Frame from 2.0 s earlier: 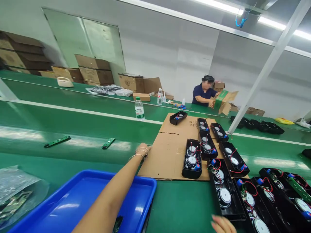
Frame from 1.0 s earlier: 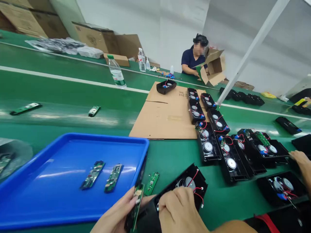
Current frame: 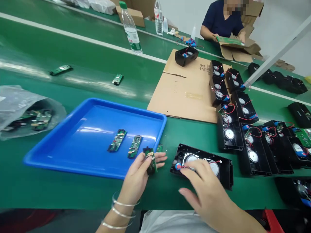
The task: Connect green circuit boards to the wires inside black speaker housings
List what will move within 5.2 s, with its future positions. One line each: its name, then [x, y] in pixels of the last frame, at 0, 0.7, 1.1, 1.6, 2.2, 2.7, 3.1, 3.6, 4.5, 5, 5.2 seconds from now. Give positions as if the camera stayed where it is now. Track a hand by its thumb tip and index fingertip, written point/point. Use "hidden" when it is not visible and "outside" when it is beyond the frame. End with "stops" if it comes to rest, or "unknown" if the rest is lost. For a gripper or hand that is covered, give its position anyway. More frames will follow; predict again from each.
green circuit board: [150, 161] [157, 163] [161, 169] [161, 166] [166, 166] [169, 162] [173, 175] [193, 175] [195, 170] [192, 169] [192, 166]
left hand: [156, 154]/[159, 154] [159, 161]/[161, 157] [163, 171]/[163, 161] [167, 170]/[160, 164] [170, 170]/[172, 155] [165, 168]/[171, 160] [175, 180]/[174, 165] [196, 179]/[196, 169] [195, 173]/[200, 165] [194, 170]/[198, 165] [193, 168]/[193, 162]
right hand: [182, 180]/[182, 171] [207, 168]/[203, 155] [189, 158]/[189, 158] [174, 166]/[170, 171] [175, 166]/[170, 171] [175, 169]/[169, 167] [204, 173]/[196, 171] [211, 173]/[206, 175] [203, 170]/[200, 177] [206, 169]/[201, 171] [218, 163]/[218, 160]

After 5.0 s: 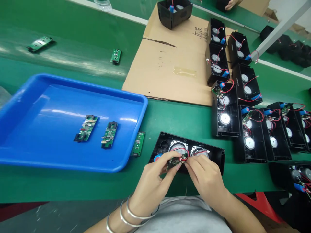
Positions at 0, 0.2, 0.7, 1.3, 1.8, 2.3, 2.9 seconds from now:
green circuit board: [174, 162] [173, 159] [178, 158] [179, 160] [178, 157] [179, 161] hidden
left hand: [177, 164]/[182, 158] [174, 162]/[176, 154] [177, 161]/[177, 153] [177, 162]/[184, 155] [180, 161]/[186, 144] [177, 164]/[188, 151] [176, 169]/[191, 162]
right hand: [191, 163]/[186, 164] [208, 155]/[207, 151] [196, 159]/[194, 162] [187, 164]/[183, 167] [190, 161]/[185, 168] [189, 162]/[184, 166] [186, 162]/[189, 170]

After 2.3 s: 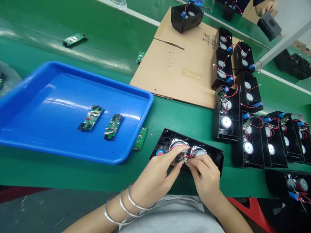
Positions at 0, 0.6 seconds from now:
left hand: [179, 161]/[190, 148] [177, 165]/[192, 160]

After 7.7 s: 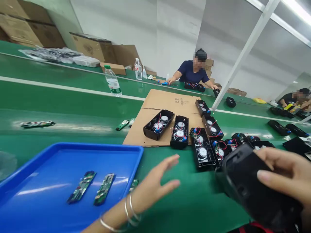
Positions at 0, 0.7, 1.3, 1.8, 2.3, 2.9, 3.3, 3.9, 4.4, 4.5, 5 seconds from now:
black speaker housing: [260, 188] [174, 201] [181, 194] stops
green circuit board: [131, 122] [131, 122] [131, 122] [133, 118] [128, 141] [110, 215] [141, 213] [148, 205] stops
green circuit board: [122, 125] [122, 125] [122, 125] [100, 142] [56, 177] [73, 188] stops
left hand: [177, 179]/[176, 155] [148, 222]/[142, 189] [128, 130]/[126, 127] [138, 119]/[134, 118] [80, 171]/[66, 171] [109, 200]/[118, 184] [140, 218]/[141, 204] [147, 211]/[143, 210] [149, 213]/[144, 211] [149, 215]/[145, 212] [149, 211]/[152, 195]
right hand: [248, 185]/[250, 183] [138, 213]/[138, 203] [184, 196]/[177, 188] [181, 205]/[177, 191] [181, 209]/[177, 191] [161, 218]/[151, 216] [159, 203]/[152, 212] [157, 199]/[153, 207] [158, 200]/[155, 209] [158, 201]/[154, 210] [156, 202]/[152, 206]

